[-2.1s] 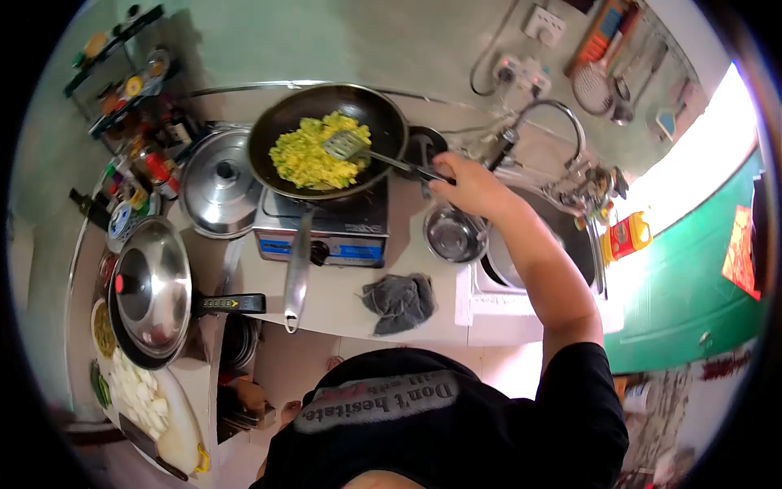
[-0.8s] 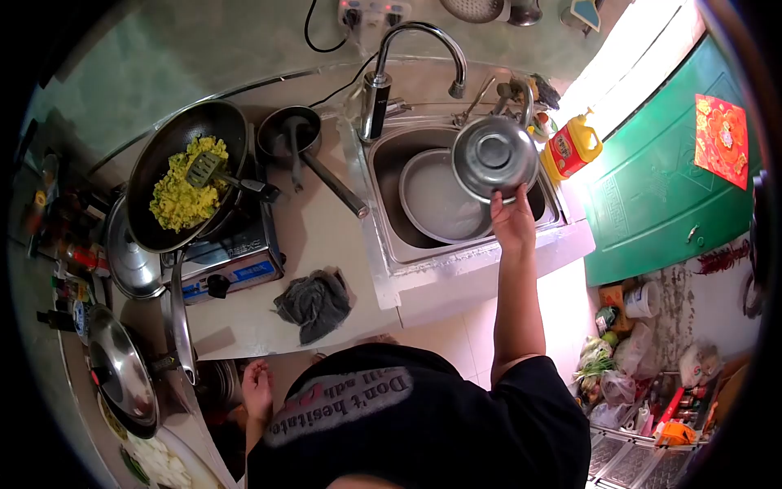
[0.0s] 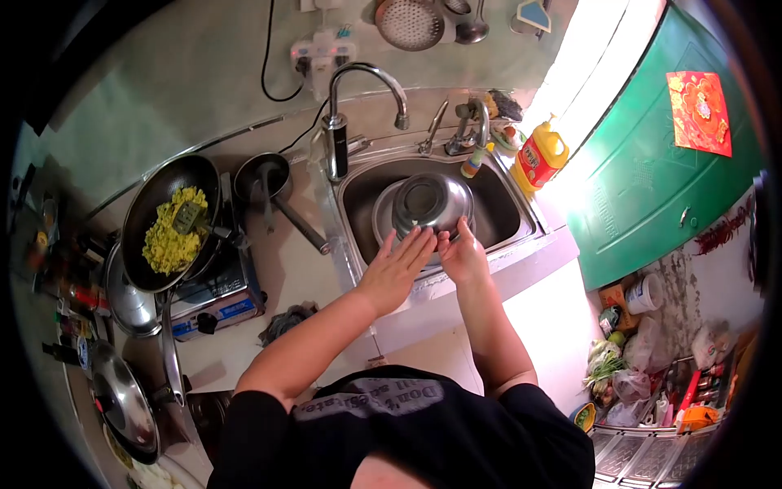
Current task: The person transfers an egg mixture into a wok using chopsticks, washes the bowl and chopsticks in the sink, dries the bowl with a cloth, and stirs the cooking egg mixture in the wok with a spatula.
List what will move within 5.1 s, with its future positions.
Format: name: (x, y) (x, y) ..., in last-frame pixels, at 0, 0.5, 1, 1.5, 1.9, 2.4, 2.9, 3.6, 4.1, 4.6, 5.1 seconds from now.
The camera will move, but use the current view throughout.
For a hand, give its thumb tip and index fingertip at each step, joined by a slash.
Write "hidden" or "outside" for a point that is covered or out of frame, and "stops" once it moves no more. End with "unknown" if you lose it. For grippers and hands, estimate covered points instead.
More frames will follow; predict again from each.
small stainless steel bowl: (433, 208) (509, 204) (539, 294) (566, 416) (564, 487) outside outside outside outside hidden hidden
left hand: (406, 273)/(429, 239) (404, 228)/(407, 199) (397, 222)/(402, 206) (456, 258)/(465, 250) (551, 476)/(552, 476) outside outside outside unknown
right hand: (465, 217)/(455, 217) (533, 226)/(523, 223) (554, 329)/(540, 325) (534, 448)/(540, 445) outside outside outside unknown

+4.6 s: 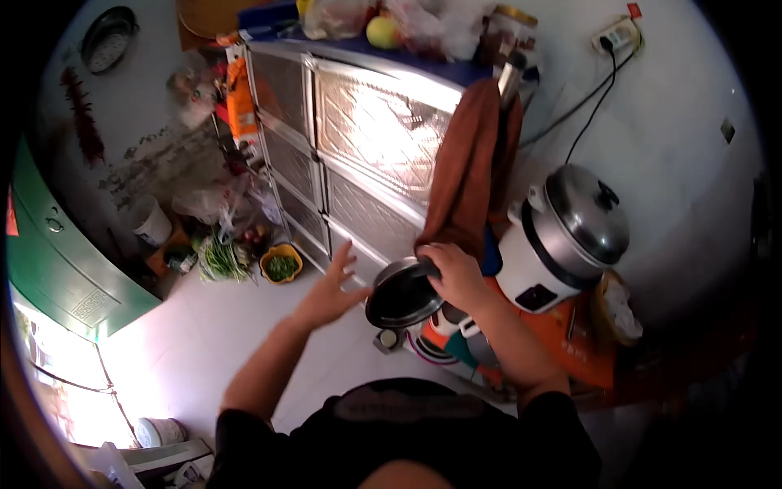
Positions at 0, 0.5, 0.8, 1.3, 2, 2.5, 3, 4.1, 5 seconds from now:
small stainless steel bowl: (404, 293) (408, 301) (408, 271) (415, 256) (406, 253) (406, 245) (306, 351) hidden hidden
brown and dark gray drying cloth: (464, 183) (462, 176) (466, 174) (475, 169) (477, 170) (465, 183) (423, 222) hidden hidden
left hand: (373, 293)/(351, 242) (393, 295)/(399, 252) (370, 275)/(362, 225) (381, 264)/(373, 240) (373, 260)/(374, 233) (374, 253)/(368, 229) (286, 367)/(277, 361) unknown
right hand: (432, 272)/(428, 250) (422, 281)/(408, 257) (438, 258)/(450, 230) (439, 253)/(456, 233) (446, 260)/(445, 241) (403, 295)/(393, 283) (417, 318)/(409, 305) outside unknown

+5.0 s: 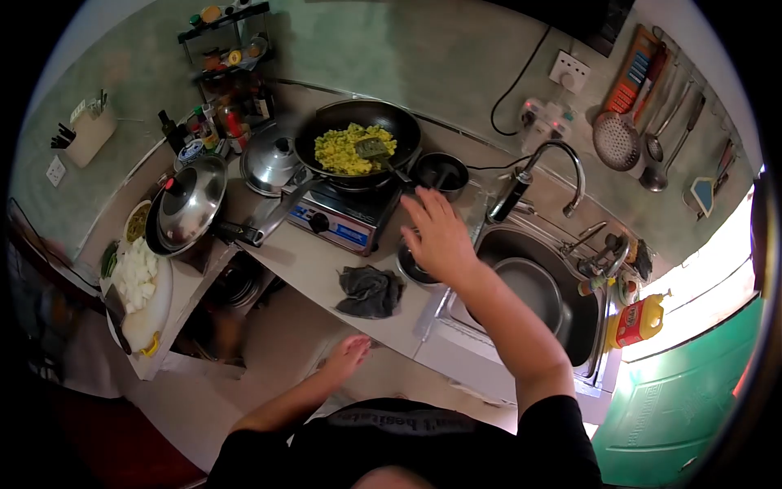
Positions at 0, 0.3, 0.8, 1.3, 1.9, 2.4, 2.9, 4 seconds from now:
slotted metal spatula with black handle: (391, 167) (382, 161) (406, 128) (395, 147) (392, 145) (394, 155) (411, 141) (384, 147)
left hand: (361, 344)/(365, 338) (274, 366)/(275, 365) (255, 357)/(258, 359) (273, 362)/(273, 365) stops
right hand: (412, 230)/(413, 200) (399, 191)/(405, 165) (432, 117)/(437, 107) (411, 156)/(417, 147) (408, 168)/(415, 159) (418, 169)/(411, 175) (438, 160)/(427, 167) (408, 128)/(413, 126)

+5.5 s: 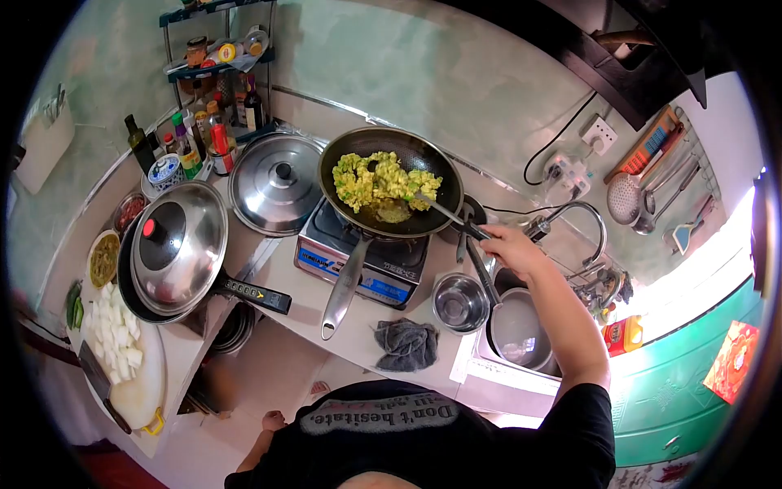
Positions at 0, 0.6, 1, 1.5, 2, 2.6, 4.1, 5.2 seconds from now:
slotted metal spatula with black handle: (445, 213) (431, 228) (454, 218) (419, 199) (451, 188) (471, 188) (411, 200) (425, 188)
right hand: (483, 246)/(476, 236) (503, 276)/(487, 247) (507, 238)/(504, 222) (451, 223)/(451, 211) (485, 210)/(477, 213) (503, 214)/(497, 220) (444, 223)/(445, 215) (482, 232)/(469, 203)

